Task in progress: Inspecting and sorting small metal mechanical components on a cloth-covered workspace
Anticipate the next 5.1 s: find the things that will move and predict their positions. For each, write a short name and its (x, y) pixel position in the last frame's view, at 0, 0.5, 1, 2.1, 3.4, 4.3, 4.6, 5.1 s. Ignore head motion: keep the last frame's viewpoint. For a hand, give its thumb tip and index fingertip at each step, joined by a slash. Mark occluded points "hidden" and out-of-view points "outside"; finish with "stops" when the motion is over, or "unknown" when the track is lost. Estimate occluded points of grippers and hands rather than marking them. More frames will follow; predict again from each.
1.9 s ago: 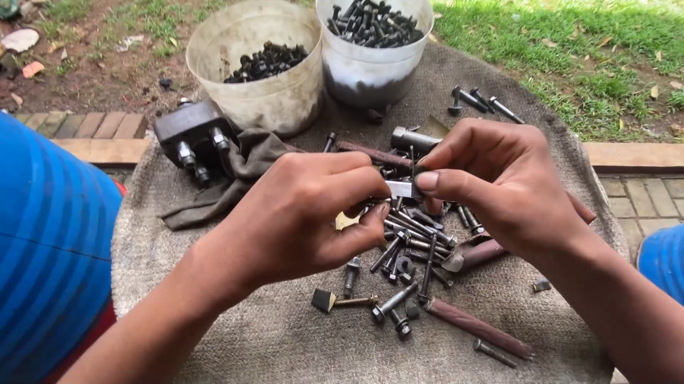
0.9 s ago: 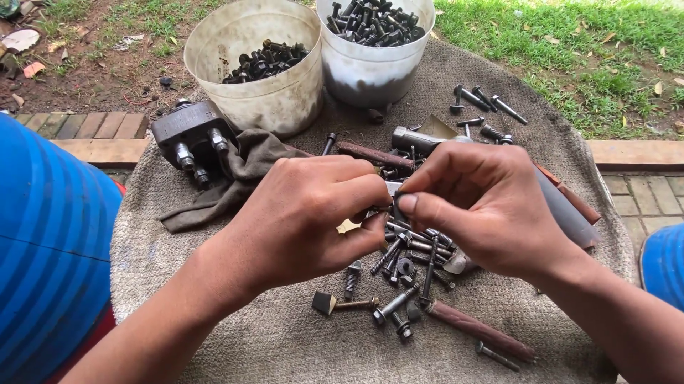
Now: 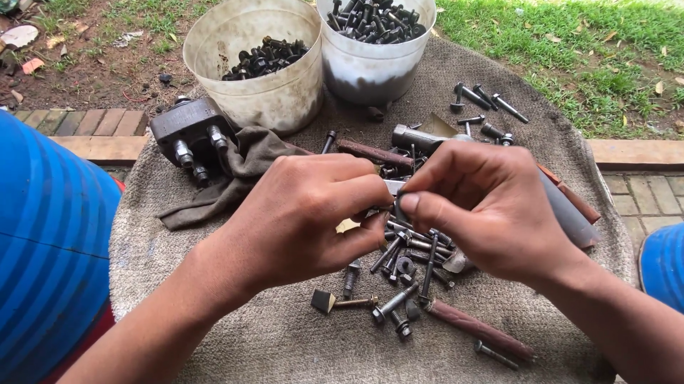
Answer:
small dark gray sandpaper piece: (400, 203) (396, 207) (419, 181) (396, 209) (412, 202) (404, 196) (404, 204) (404, 213)
left hand: (387, 209)/(367, 212) (387, 211)/(369, 211) (383, 207)/(382, 204) (385, 212)/(359, 216) (389, 216)/(381, 218) (380, 216)/(374, 210) (388, 221)/(378, 214) (388, 226)/(359, 229)
right hand: (398, 205)/(407, 197) (397, 209)/(405, 203) (415, 175)/(426, 172) (397, 209)/(405, 200) (412, 208)/(416, 189) (409, 207)/(412, 187) (406, 212)/(414, 217) (407, 239)/(412, 229)

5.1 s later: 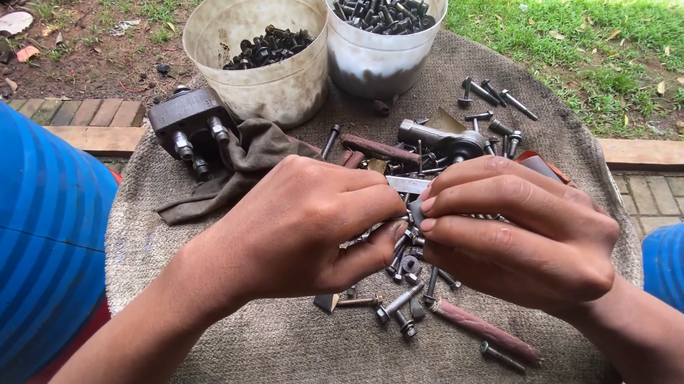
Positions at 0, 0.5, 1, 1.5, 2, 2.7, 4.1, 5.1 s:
small dark gray sandpaper piece: (417, 212) (416, 219) (415, 182) (407, 221) (407, 227) (409, 229) (423, 213) (424, 217)
left hand: (398, 225)/(368, 227) (401, 230)/(368, 235) (387, 211)/(375, 212) (393, 226)/(363, 227) (394, 235)/(362, 233) (398, 234)/(359, 235) (401, 216)/(366, 226) (404, 220)/(373, 235)
right hand: (420, 239)/(425, 229) (417, 250)/(423, 235) (423, 199)/(425, 192) (411, 226)/(414, 213) (403, 229)/(412, 222) (409, 227)/(418, 225) (424, 208)/(437, 209) (429, 212)/(443, 205)

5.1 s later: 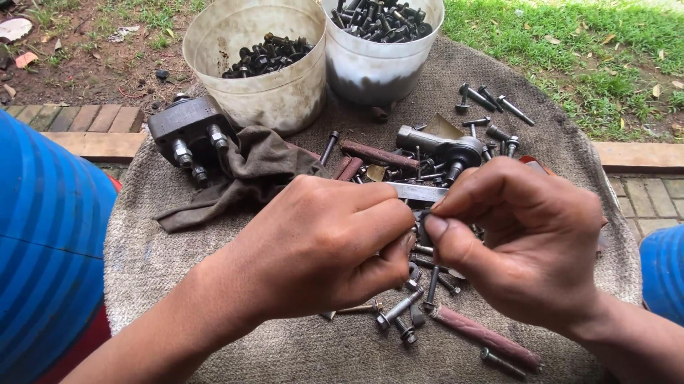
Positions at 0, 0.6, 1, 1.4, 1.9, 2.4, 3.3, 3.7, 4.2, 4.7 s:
small dark gray sandpaper piece: (423, 225) (420, 228) (421, 230) (425, 211) (426, 226) (429, 235) (453, 184) (426, 218) (414, 231) (412, 233)
left hand: (403, 228)/(373, 244) (401, 229)/(371, 244) (405, 231)/(373, 245) (404, 243)/(380, 249) (413, 243)/(381, 252) (417, 248)/(384, 253) (408, 236)/(378, 249) (403, 234)/(390, 234) (395, 240)/(364, 249) (386, 258)/(353, 260)
right hand: (428, 220)/(442, 213) (421, 230)/(435, 223) (422, 230)/(439, 224) (429, 211)/(449, 194) (421, 268)/(433, 243) (429, 284)/(435, 255) (458, 201)/(471, 197) (431, 236)/(443, 201) (418, 236)/(415, 219) (412, 245)/(407, 238)

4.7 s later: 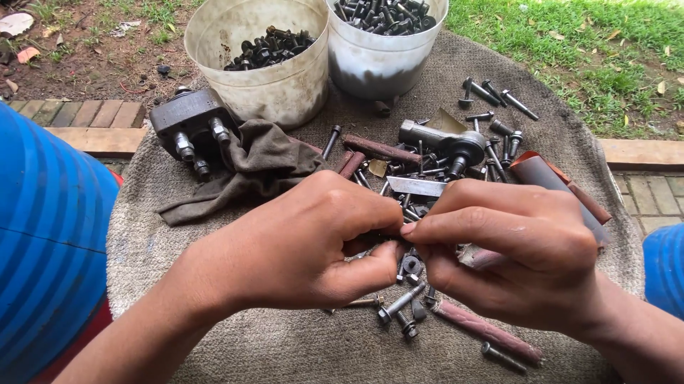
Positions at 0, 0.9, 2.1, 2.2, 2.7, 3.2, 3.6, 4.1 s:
small dark gray sandpaper piece: (416, 227) (412, 231) (423, 196) (416, 192) (425, 198) (435, 205) (444, 210) (445, 212)
slender steel bolt: hidden (399, 224) (401, 217) (402, 216) (422, 194) (424, 191) (421, 194) (420, 203)
left hand: (389, 252)/(356, 254) (398, 240)/(383, 240) (400, 231)/(388, 230) (399, 230)/(379, 234) (420, 225)/(420, 187) (435, 212)/(435, 181) (426, 211)/(425, 178) (429, 222)/(436, 177)
right hand: (416, 240)/(410, 233) (425, 227)/(421, 222) (448, 206)/(425, 202) (419, 226)/(413, 200) (443, 213)/(446, 192) (452, 210)/(433, 199) (457, 214)/(444, 197) (456, 225)/(470, 206)

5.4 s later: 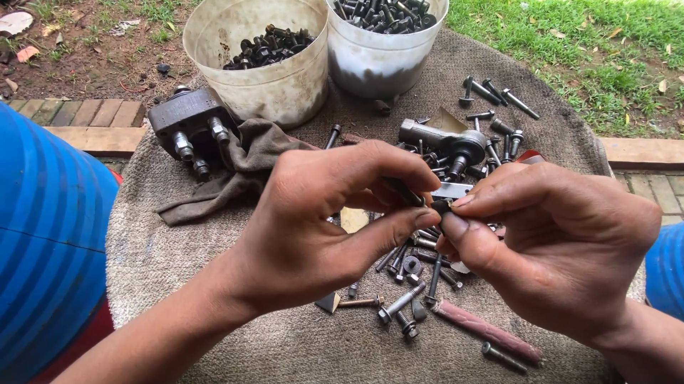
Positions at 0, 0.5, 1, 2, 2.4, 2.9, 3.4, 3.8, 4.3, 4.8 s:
small dark gray sandpaper piece: (441, 207) (444, 206) (446, 206) (445, 190) (448, 218) (461, 221) (452, 211) (474, 185) (478, 218) (442, 234)
slender steel bolt: (415, 199) (416, 198) (415, 194) (412, 185) (411, 189) (454, 221) (441, 207) (408, 186) (410, 196) (413, 205)
left hand: (432, 216)/(433, 190) (435, 219)/(431, 191) (432, 214)/(429, 189) (425, 205)/(417, 171) (427, 206)/(421, 181) (440, 226)/(444, 209) (436, 219)/(440, 194) (435, 200)/(420, 184) (444, 218)/(436, 204) (434, 211)/(440, 203)
right hand: (447, 220)/(468, 206) (449, 217)/(471, 202) (450, 217)/(473, 198) (448, 195)/(469, 184) (453, 223)/(460, 216) (457, 233)/(472, 215) (452, 201)/(467, 204) (470, 178)/(494, 172) (487, 229)/(487, 215) (455, 235)/(459, 205)

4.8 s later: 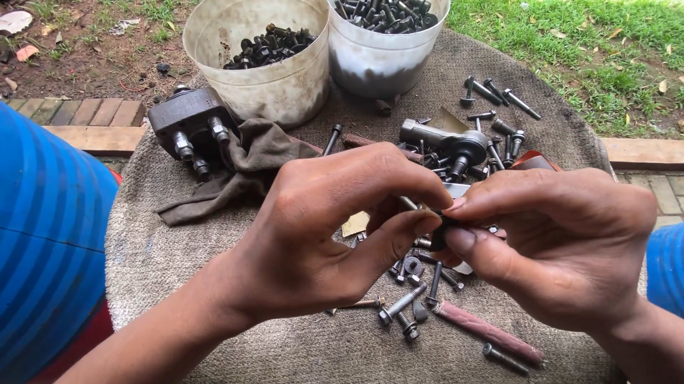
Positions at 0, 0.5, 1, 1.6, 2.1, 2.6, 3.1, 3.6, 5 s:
small dark gray sandpaper piece: (442, 235) (439, 244) (444, 245) (446, 244) (447, 256) (452, 250) (450, 253) (450, 260) (457, 255)
left hand: (435, 213)/(442, 205) (438, 228)/(432, 211) (438, 232)/(435, 212) (437, 226)/(431, 210) (438, 231)/(430, 215) (441, 231)/(435, 214) (442, 230)/(434, 215) (443, 227)/(431, 212) (439, 230)/(439, 217)
right hand: (456, 236)/(460, 206) (438, 240)/(452, 218) (449, 239)/(458, 222) (448, 237)/(462, 218) (450, 248)/(459, 236) (454, 237)/(465, 227) (450, 244)/(463, 235) (448, 251)/(465, 244) (454, 245)/(471, 236)

